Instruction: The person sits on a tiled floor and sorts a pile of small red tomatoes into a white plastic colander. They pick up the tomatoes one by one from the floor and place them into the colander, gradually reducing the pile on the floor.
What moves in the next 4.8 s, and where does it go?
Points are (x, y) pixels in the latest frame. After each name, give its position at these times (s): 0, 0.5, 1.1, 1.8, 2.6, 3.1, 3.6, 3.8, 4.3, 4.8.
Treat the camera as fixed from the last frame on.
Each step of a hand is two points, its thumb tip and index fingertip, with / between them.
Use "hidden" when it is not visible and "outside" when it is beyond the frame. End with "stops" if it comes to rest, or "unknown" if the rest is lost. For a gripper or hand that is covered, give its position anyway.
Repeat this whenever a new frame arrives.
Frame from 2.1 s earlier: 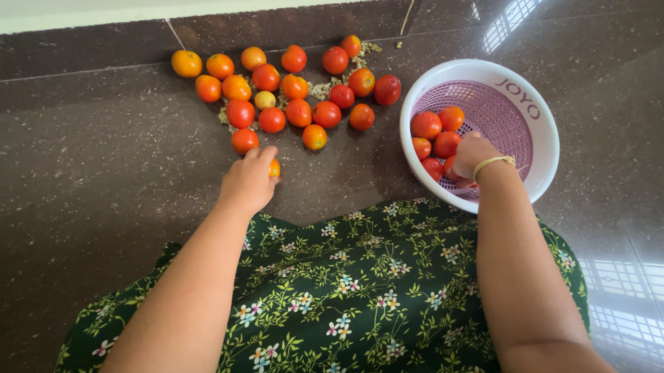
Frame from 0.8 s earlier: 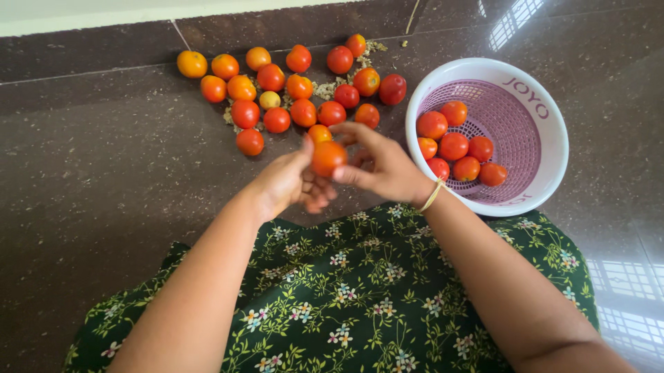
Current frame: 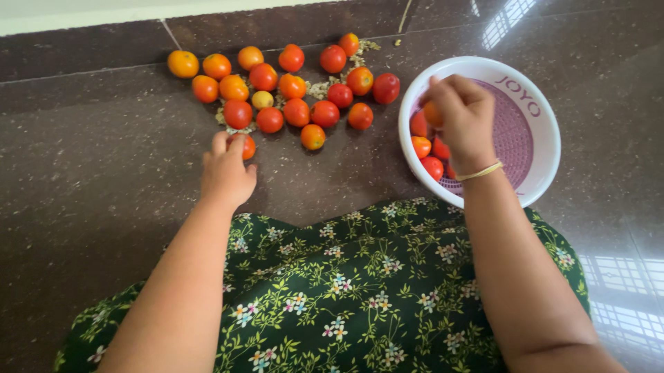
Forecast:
orange tomato: (436, 113) (477, 165) (452, 184) stops
red-orange tomato: (244, 147) (245, 156) (245, 165) (273, 159) (371, 134) (491, 125) hidden hidden hidden hidden
left hand: (254, 170)/(244, 135) (249, 168)/(245, 141) (255, 175)/(239, 149) (280, 155)/(268, 149) (312, 149)/(305, 142) (298, 160)/(281, 145) (290, 162)/(274, 146) (288, 163)/(272, 148) (305, 155)/(293, 139) (322, 149)/(319, 136)
right hand: (433, 82)/(427, 99) (456, 168)/(465, 157) (459, 186)/(462, 173) (414, 120)/(421, 113) (360, 148)/(354, 125) (479, 138)/(492, 120) (485, 142)/(495, 140) (489, 142)/(488, 136) (478, 135)/(481, 122) (473, 124)/(485, 121)

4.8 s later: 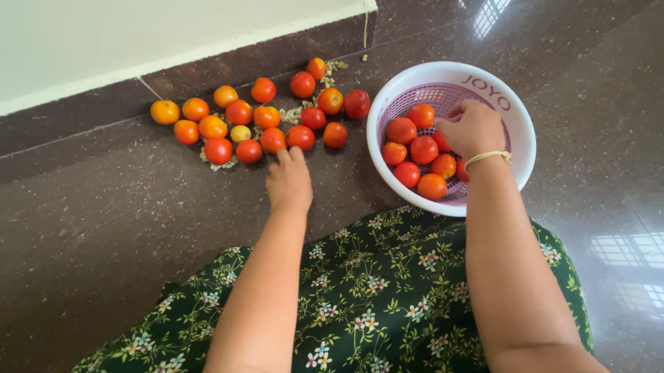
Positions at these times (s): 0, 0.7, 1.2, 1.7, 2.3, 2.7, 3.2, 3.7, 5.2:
yellow-orange tomato: (283, 159) (273, 157) (295, 163) (366, 109) (435, 115) (438, 117) (443, 121) stops
red-orange tomato: (334, 136) (334, 136) (334, 136) (334, 136) (334, 136) (334, 136) (335, 143) (326, 163) (464, 127)
left hand: (300, 169)/(295, 156) (289, 175)/(260, 145) (298, 168)/(289, 153) (279, 152)/(283, 158) (250, 147)/(252, 151) (247, 144)/(243, 148) (232, 143)/(228, 149) (230, 144)/(223, 147) (237, 158)/(229, 161)
right hand: (439, 125)/(452, 120) (378, 118)/(382, 110) (315, 184)/(306, 138) (364, 124)/(365, 95) (438, 124)/(440, 105) (393, 117)/(390, 95) (331, 172)/(327, 133) (314, 170)/(322, 149) (471, 130)/(473, 118)

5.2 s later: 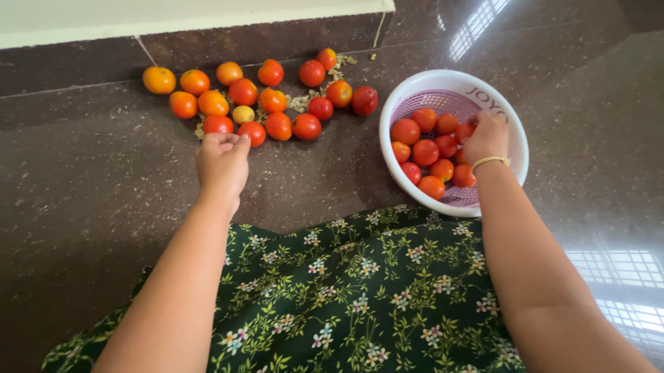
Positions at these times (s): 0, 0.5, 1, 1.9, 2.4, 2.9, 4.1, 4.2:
red tomato: (251, 134) (252, 135) (267, 172) (328, 158) (423, 100) (431, 100) (461, 95) (487, 94)
bright red tomato: (218, 126) (218, 126) (218, 126) (218, 126) (222, 130) (228, 150) (228, 129) (220, 128)
left hand: (247, 137)/(237, 140) (256, 156)/(244, 129) (273, 187)/(275, 164) (305, 129)/(326, 163) (235, 147)/(213, 120) (240, 163)/(224, 147) (210, 105)/(243, 119) (200, 104)/(235, 117)
right hand: (469, 136)/(472, 126) (475, 132)/(470, 126) (478, 125)/(476, 117) (317, 177)/(315, 135) (409, 96)/(422, 88) (413, 95)/(430, 90) (486, 70)/(463, 85) (522, 72)/(489, 82)

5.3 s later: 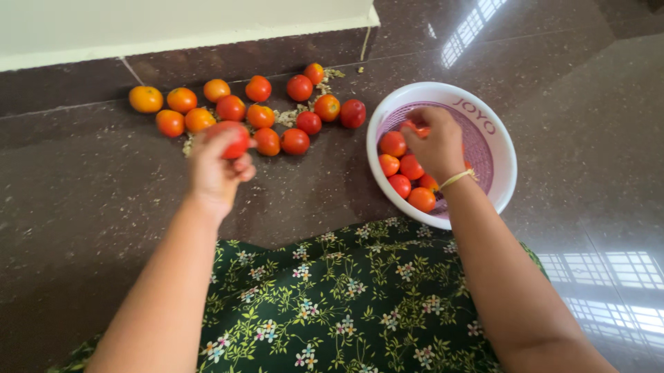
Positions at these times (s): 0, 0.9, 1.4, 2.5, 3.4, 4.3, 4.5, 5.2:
red tomato: (417, 128) (433, 142) stops
bright red tomato: (229, 140) (324, 164) (431, 112) (464, 166) stops
orange tomato: (199, 120) (199, 120) (199, 120) (199, 120) (209, 120) (264, 144) (299, 147) (396, 123)
red-orange tomato: (170, 123) (170, 123) (170, 123) (170, 123) (170, 123) (170, 123) (170, 123) (185, 115)
left hand: (228, 126)/(232, 128) (309, 146)/(329, 164) (278, 133)/(292, 147) (172, 140)/(161, 128) (218, 137)/(215, 122) (240, 126)/(272, 145) (271, 126)/(300, 145) (192, 125)/(177, 104)
right hand: (405, 129)/(410, 117) (320, 189)/(320, 140) (453, 95)/(433, 96) (461, 147)/(467, 140) (450, 126)/(458, 117) (381, 127)/(379, 109) (338, 175)/(326, 129) (386, 122)/(384, 112)

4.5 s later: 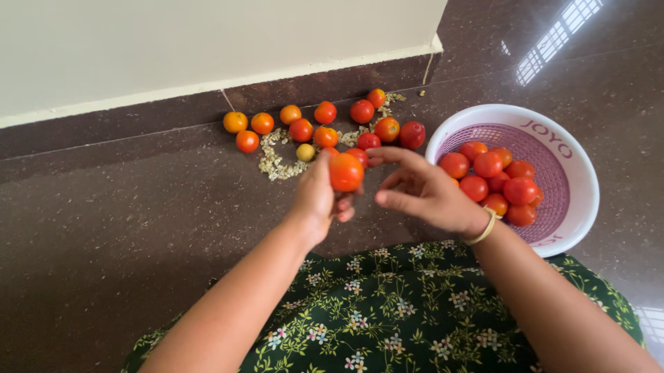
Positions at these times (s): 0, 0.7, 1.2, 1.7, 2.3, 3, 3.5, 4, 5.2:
orange tomato: (345, 172) (442, 151) (442, 145) (441, 153) (538, 153) (455, 182) (448, 171) stops
red-orange tomato: (247, 141) (253, 140) (252, 155) (241, 151) (281, 157) (282, 179) (280, 179) (381, 190) (495, 143)
left hand: (324, 150)/(349, 167) (258, 147)/(248, 129) (257, 168)/(250, 143) (250, 152)/(228, 139) (258, 138)/(278, 142) (266, 161)/(285, 171) (267, 162)/(280, 170) (363, 180)/(373, 177) (333, 175)/(337, 179)
right hand: (382, 198)/(372, 154) (433, 146)/(432, 136) (453, 130)/(435, 132) (470, 119)/(427, 142) (520, 151)/(525, 142) (447, 193)/(458, 166) (448, 174)/(454, 154) (379, 212)/(375, 167) (535, 143)/(535, 135)

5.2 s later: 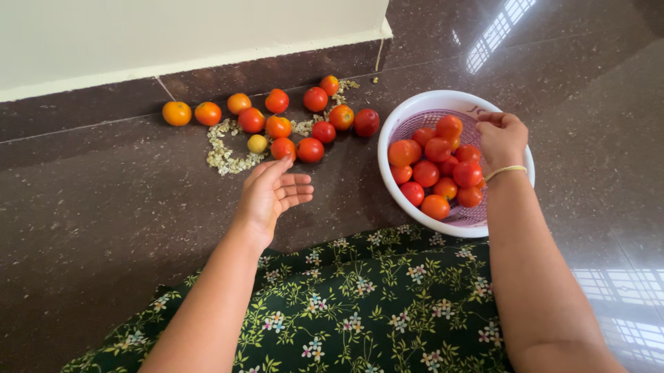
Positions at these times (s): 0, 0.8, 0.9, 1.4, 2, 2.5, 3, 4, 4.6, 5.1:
large red tomato: (366, 122) (366, 122) (373, 124) (359, 97) (273, 158) (274, 153) (345, 158) (432, 186) stops
red tomato with yellow top: (341, 117) (341, 117) (341, 117) (341, 117) (341, 117) (341, 117) (341, 117) (341, 117) (340, 119) (355, 119)
left hand: (286, 158)/(292, 163) (357, 135)/(371, 115) (367, 123)/(382, 101) (357, 104)/(360, 77) (244, 148)/(289, 159) (249, 145)/(282, 153) (303, 165)/(322, 177) (316, 160)/(303, 145) (339, 119)/(339, 105) (337, 108)/(364, 122)
right hand: (480, 125)/(480, 117) (497, 100)/(497, 94) (499, 97)/(499, 92) (504, 98)/(505, 94) (423, 124)/(422, 119) (370, 143)/(367, 124) (335, 181)/(337, 141) (429, 161)/(443, 158) (423, 139)/(438, 141) (411, 119)/(410, 113)

